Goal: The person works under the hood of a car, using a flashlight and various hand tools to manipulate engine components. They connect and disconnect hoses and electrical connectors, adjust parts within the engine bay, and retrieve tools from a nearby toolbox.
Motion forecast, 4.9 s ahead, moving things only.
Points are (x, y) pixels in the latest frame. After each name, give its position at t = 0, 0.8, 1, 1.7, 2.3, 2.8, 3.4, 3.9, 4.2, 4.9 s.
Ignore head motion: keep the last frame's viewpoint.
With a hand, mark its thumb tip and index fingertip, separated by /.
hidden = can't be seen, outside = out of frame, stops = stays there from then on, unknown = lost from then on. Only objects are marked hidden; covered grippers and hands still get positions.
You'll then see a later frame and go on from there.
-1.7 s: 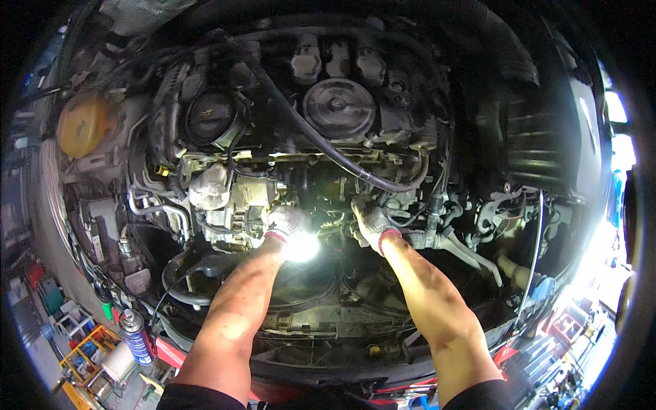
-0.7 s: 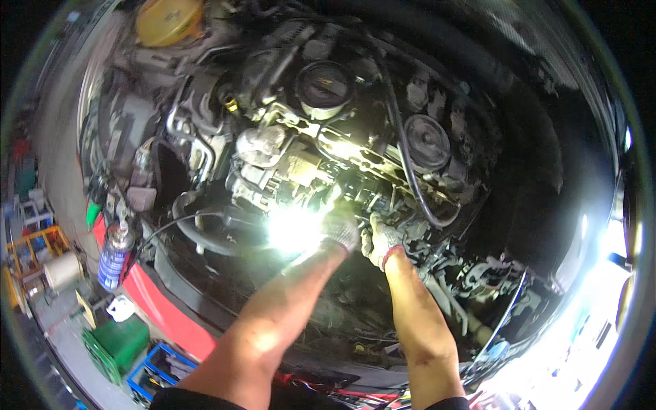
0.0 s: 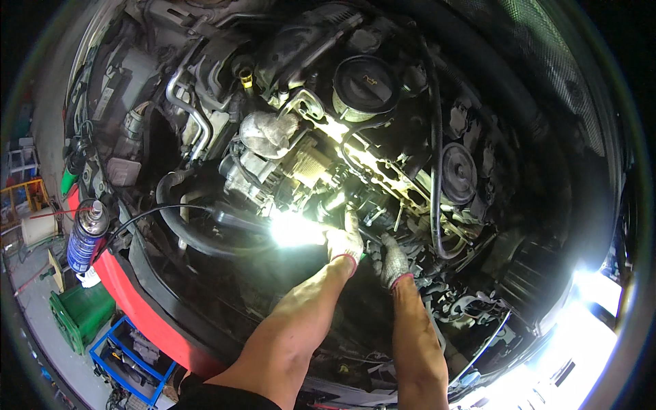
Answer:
left hand: (352, 216)/(327, 224) (347, 207)/(339, 231) (351, 207)/(334, 229) (345, 208)/(344, 226) (348, 198)/(352, 214) (345, 205)/(341, 224) (335, 211)/(347, 214) (330, 222)/(336, 235) (348, 217)/(349, 226) (351, 214)/(348, 226)
right hand: (386, 232)/(378, 239) (387, 232)/(377, 246) (384, 232)/(374, 247) (384, 234)/(369, 238) (373, 232)/(373, 242) (375, 231)/(370, 239) (371, 231)/(363, 247) (371, 228)/(358, 247) (376, 229)/(360, 253) (378, 228)/(372, 235)

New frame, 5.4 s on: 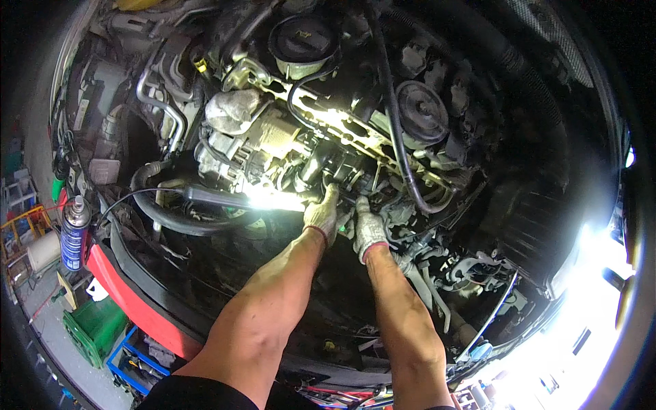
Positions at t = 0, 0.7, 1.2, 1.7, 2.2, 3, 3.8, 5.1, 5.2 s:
left hand: (329, 188)/(331, 197) (330, 184)/(340, 194) (330, 187)/(326, 207) (334, 189)/(329, 206) (327, 186)/(337, 193) (321, 182)/(339, 187) (328, 181)/(353, 190) (328, 169)/(352, 178) (326, 179)/(350, 187)
right hand: (362, 196)/(350, 215) (359, 197)/(353, 210) (367, 199)/(362, 205) (365, 202)/(359, 210) (350, 209)/(355, 211) (345, 196)/(346, 207) (352, 201)/(357, 213) (356, 191)/(363, 196) (347, 193)/(347, 200)

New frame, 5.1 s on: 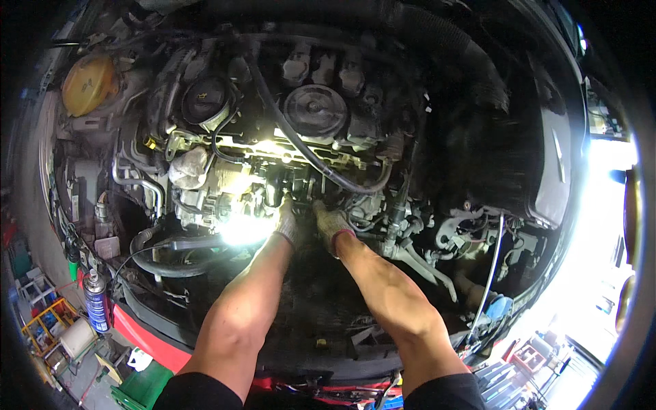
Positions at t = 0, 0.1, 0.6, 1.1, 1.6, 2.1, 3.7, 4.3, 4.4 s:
left hand: (287, 189)/(312, 189) (289, 198)/(313, 198) (287, 196)/(307, 198) stops
right hand: (317, 199)/(329, 200) (310, 204)/(317, 210) (328, 207)/(337, 206) (333, 201)/(337, 211) (342, 198)/(347, 208) (342, 200)/(350, 198) (353, 180)/(358, 180) (352, 176)/(361, 164) (350, 177)/(360, 164)

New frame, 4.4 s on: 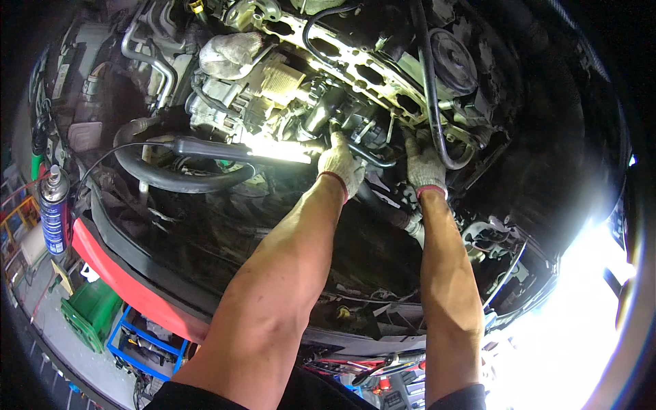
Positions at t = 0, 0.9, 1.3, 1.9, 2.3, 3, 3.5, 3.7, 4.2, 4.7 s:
corded LED work light bar: (244, 152) (244, 152) (244, 152) (244, 152) (244, 152) (244, 152) (243, 147) (254, 133) (237, 97) (251, 81)
left hand: (338, 130)/(351, 139) (337, 130)/(353, 145) (340, 135)/(339, 154) (326, 119)/(335, 120) (345, 129)/(347, 141) (310, 68)/(318, 79) (208, 166)/(188, 154) (223, 149)/(204, 120) (172, 131)/(189, 103) (175, 90)/(202, 60)
right hand: (409, 139)/(419, 131) (408, 141)/(422, 145) (387, 151)/(381, 158) (381, 155)/(386, 152) (380, 157)/(401, 149) (319, 287)/(319, 268) (362, 306)/(375, 294) (370, 304)/(379, 294) (380, 308)/(386, 301) (378, 307)/(388, 305)

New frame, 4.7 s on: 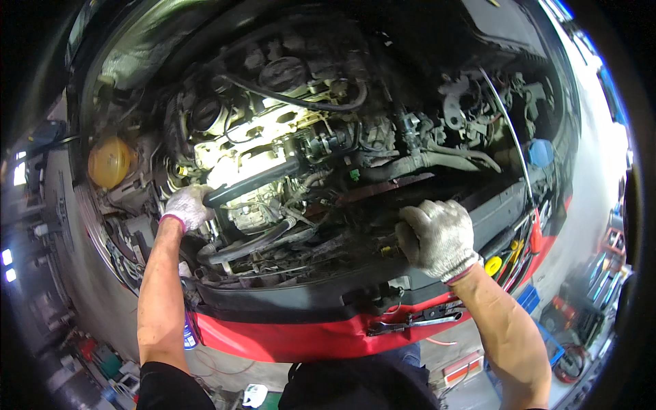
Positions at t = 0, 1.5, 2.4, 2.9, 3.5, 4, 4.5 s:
corded LED work light bar: (251, 182) (295, 216) (301, 213) (308, 216) stops
left hand: (210, 214)/(212, 193) (255, 236)/(251, 227) (250, 237)/(250, 223) (255, 237)/(251, 228) (257, 236)/(254, 224) (253, 234)/(252, 224) (252, 234)/(251, 223)
right hand: (406, 228)/(411, 220) (343, 167)/(352, 158) (320, 178)/(330, 178) (351, 166)/(357, 156) (344, 165)/(350, 154) (328, 177)/(327, 164) (348, 167)/(349, 152)

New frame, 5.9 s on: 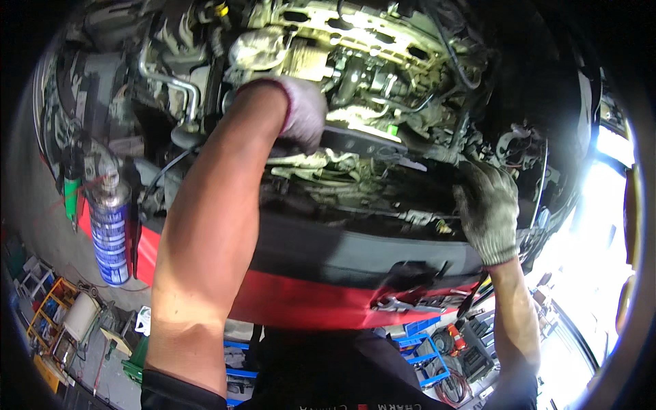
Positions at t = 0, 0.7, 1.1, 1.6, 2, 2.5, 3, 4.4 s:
corded LED work light bar: (354, 140) (327, 130) (332, 121) (315, 133) (315, 133) (315, 133) (315, 133) hidden
black-handled ratchet with long extension: hidden hidden (480, 274) (480, 274) (480, 274) (477, 276) (472, 318) (462, 328)
left hand: (290, 153)/(292, 135) (297, 135)/(292, 115) (275, 123)/(268, 99) (367, 152)/(344, 124) (361, 319)/(335, 306) (379, 333)/(362, 321) (463, 290)/(453, 291) (449, 336)/(444, 311)
right hand: (459, 184)/(461, 160) (439, 215)/(439, 200) (473, 221)/(469, 210) (424, 331)/(416, 335) (383, 331)/(381, 332) (454, 289)/(463, 274) (464, 325)/(465, 320) (479, 308)/(486, 301)

